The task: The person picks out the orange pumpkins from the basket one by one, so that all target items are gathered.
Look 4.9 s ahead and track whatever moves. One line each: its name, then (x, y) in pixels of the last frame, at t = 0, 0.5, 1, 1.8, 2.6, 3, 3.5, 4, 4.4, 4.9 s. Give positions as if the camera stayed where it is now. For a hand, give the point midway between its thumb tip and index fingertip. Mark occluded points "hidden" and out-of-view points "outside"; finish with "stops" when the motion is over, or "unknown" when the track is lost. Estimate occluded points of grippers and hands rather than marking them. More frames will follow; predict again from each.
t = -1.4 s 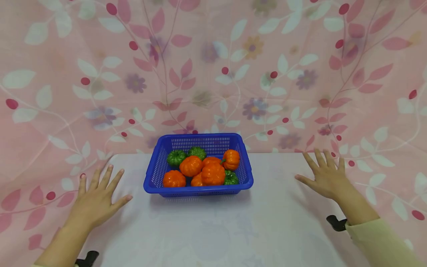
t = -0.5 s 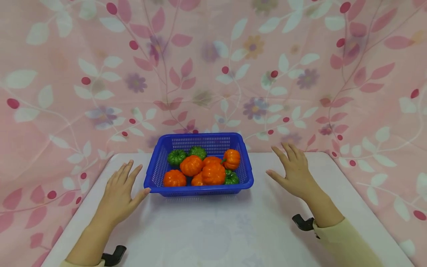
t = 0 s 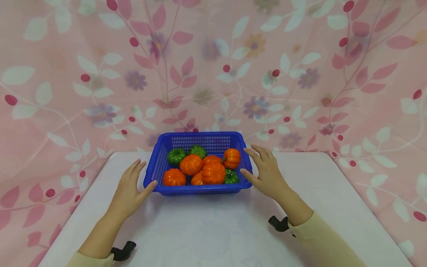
orange toy pumpkin: (213, 174) (213, 174) (213, 174) (214, 172) (227, 168) (250, 158) (269, 152) (265, 158) (263, 161) (263, 161)
right hand: (241, 161) (220, 161) (210, 162) (207, 167) (224, 162) (249, 154) (273, 151) (269, 158) (266, 161) (266, 161)

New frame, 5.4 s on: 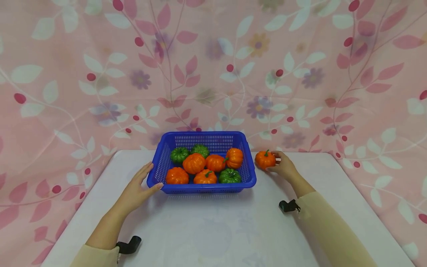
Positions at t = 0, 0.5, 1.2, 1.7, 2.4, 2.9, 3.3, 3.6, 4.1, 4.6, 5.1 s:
orange toy pumpkin: (234, 158) (234, 158) (234, 158) (234, 158) (235, 158) (240, 150) (261, 150) (276, 152) (287, 157) stops
right hand: (268, 161) (270, 157) (248, 152) (234, 153) (233, 156) (241, 147) (265, 148) (281, 152) (293, 158) (295, 160) (293, 162)

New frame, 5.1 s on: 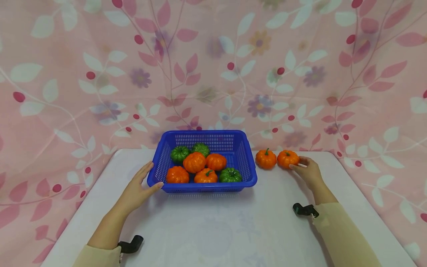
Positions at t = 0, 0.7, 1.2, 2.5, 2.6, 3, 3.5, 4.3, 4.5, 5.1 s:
orange toy pumpkin: (216, 162) (216, 162) (216, 162) (216, 162) (216, 162) (216, 162) (216, 162) (230, 143) (242, 137) (287, 135)
right hand: (294, 161) (297, 161) (290, 151) (218, 151) (216, 153) (215, 157) (215, 158) (231, 138) (244, 133) (290, 132)

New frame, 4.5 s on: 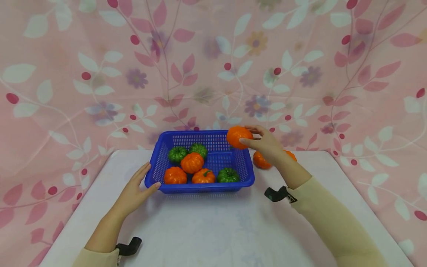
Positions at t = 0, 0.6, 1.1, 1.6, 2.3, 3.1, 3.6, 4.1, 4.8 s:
orange toy pumpkin: (240, 137) (284, 135) (304, 151) (311, 159) (319, 169) (313, 172) (310, 166) (310, 162) (310, 162)
right hand: (241, 133) (287, 132) (306, 146) (313, 153) (314, 162) (313, 167) (312, 162) (312, 158) (314, 155)

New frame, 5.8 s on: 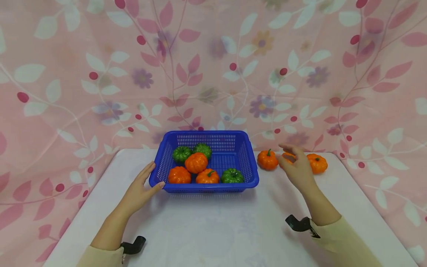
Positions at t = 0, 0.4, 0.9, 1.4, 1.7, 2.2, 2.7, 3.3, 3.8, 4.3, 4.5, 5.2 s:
orange toy pumpkin: (196, 163) (196, 163) (196, 163) (196, 163) (196, 163) (196, 163) (202, 151) (239, 147) (271, 155) (281, 168) (280, 173) (275, 178)
right hand: (276, 150) (243, 151) (212, 154) (199, 157) (197, 159) (196, 160) (204, 149) (239, 142) (268, 150) (277, 163) (275, 168) (268, 175)

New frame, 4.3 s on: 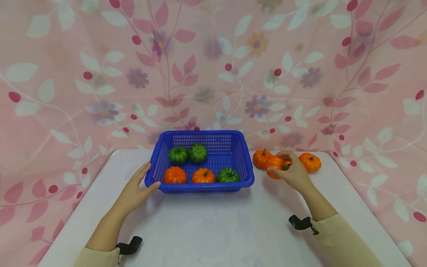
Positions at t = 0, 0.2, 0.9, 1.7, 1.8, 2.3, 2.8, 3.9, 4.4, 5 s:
orange toy pumpkin: (276, 167) (275, 172) (270, 177) stops
right hand: (272, 162) (270, 167) (264, 174) (270, 175) (270, 175) unknown

